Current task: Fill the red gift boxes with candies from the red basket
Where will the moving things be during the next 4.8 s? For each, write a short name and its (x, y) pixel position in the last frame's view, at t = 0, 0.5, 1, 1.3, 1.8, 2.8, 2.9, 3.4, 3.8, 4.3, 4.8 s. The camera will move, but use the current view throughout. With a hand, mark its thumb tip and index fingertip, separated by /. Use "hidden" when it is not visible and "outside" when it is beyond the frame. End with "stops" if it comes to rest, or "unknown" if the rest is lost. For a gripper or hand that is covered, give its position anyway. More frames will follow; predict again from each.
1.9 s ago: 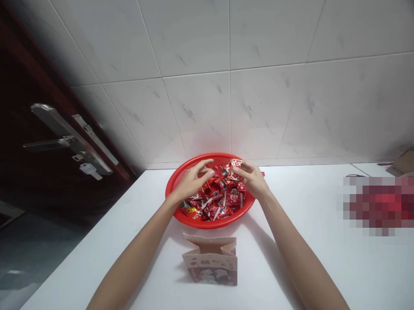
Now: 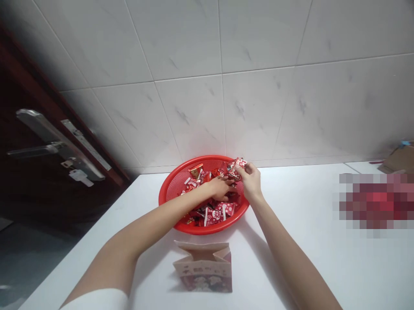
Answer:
gift box with standing bride and groom picture: (204, 267) (204, 267) (204, 267) (204, 267) (204, 267) (204, 267) (204, 267) (204, 267) (216, 262) (221, 272) (219, 268)
handful of red and white wrapped candies: (237, 167) (237, 167) (237, 167) (237, 167) (237, 166) (237, 166) (238, 165) (239, 164) (215, 228) (223, 248) (214, 254)
left hand: (229, 200)/(235, 196) (205, 193)/(201, 193) unknown
right hand: (236, 163)/(239, 165) (235, 164)/(237, 164) (235, 164)/(237, 164) (235, 163)/(237, 165) (235, 164)/(237, 165) (235, 163)/(238, 163) (235, 163)/(238, 163) (239, 162)/(237, 156) (219, 246)/(218, 237) (223, 258)/(216, 271) (220, 260)/(216, 269)

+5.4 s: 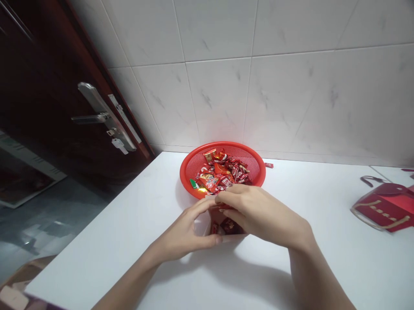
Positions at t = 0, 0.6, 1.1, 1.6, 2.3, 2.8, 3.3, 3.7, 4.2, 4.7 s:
gift box with standing bride and groom picture: (226, 226) (227, 223) (227, 221) (230, 222) (241, 223) (243, 216) (245, 211) (246, 218) (248, 233) (250, 236)
left hand: (222, 237)/(227, 199) (221, 234)/(227, 201) (224, 232)/(228, 201) (223, 222)/(226, 201) (233, 209)/(234, 191) (228, 204)/(225, 183) (234, 199)/(234, 186) (236, 202)/(234, 181) (240, 213)/(237, 201) (245, 215)/(243, 201)
right hand: (229, 209)/(230, 218) (234, 210)/(225, 216) (233, 210)/(225, 218) (251, 205)/(246, 202) (262, 214)/(253, 206) (261, 205)/(258, 210) (265, 199)/(259, 194) (266, 201)/(260, 190) (271, 206)/(266, 205) (267, 214)/(266, 205)

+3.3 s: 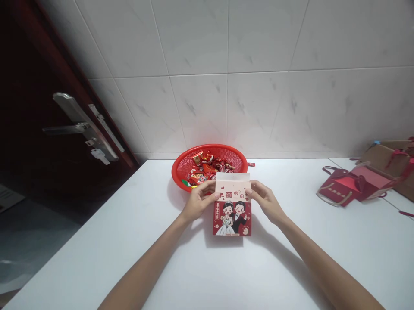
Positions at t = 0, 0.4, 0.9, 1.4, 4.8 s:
gift box with standing bride and groom picture: (232, 206) (234, 211) (237, 225) (239, 229) hidden
left hand: (221, 193)/(221, 183) (223, 195)/(221, 179) (227, 203)/(224, 195) (231, 204)/(229, 194) unknown
right hand: (246, 189)/(242, 187) (247, 190)/(243, 183) (250, 193)/(248, 194) (248, 200)/(247, 195) (296, 204)/(295, 202)

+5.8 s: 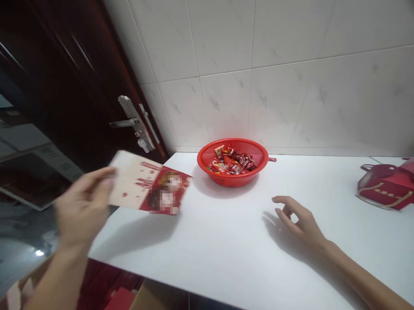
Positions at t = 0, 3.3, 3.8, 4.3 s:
gift box with two cartoon faces: (149, 184) hidden hidden (246, 201)
left hand: (130, 174)/(133, 168) (228, 151)/(232, 154) (224, 151)/(229, 151) (224, 146)/(230, 147)

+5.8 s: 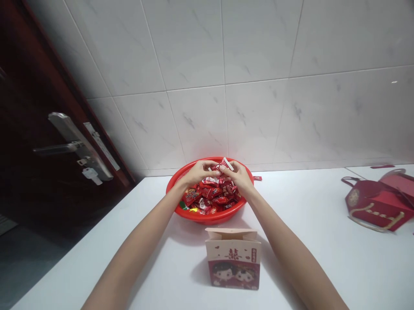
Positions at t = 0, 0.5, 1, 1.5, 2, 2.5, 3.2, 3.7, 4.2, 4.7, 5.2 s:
left hand: (222, 175)/(223, 170) (205, 198)/(210, 192) (212, 175)/(214, 176) (212, 171)/(213, 163) (200, 171)/(204, 170) (208, 175)/(205, 171) (206, 198)/(202, 195) (214, 176)/(211, 183) (226, 166)/(231, 166) (222, 173)/(219, 170) (208, 215)/(199, 213)
right hand: (220, 166)/(223, 167) (225, 164)/(229, 165) stops

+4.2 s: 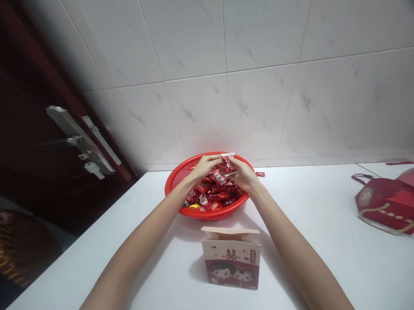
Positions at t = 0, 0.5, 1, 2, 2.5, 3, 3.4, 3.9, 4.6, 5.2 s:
handful of red and white wrapped candies: (228, 164) (228, 164) (230, 166) (231, 165) (231, 165) (239, 162) stops
left hand: (226, 162)/(232, 161) (222, 169)/(220, 166) (207, 211)/(199, 209) (207, 166)/(202, 171) (204, 166)/(210, 166) (195, 166)/(200, 166) (199, 190)/(209, 193) (200, 208)/(206, 198) (220, 179)/(219, 176) (206, 173)/(210, 171)
right hand: (226, 156)/(224, 158) (226, 156)/(226, 160) (227, 157)/(229, 161) (228, 158)/(229, 162) (228, 158)/(229, 161) (237, 155)/(237, 158) (238, 154)/(239, 158) (237, 154)/(237, 158) stops

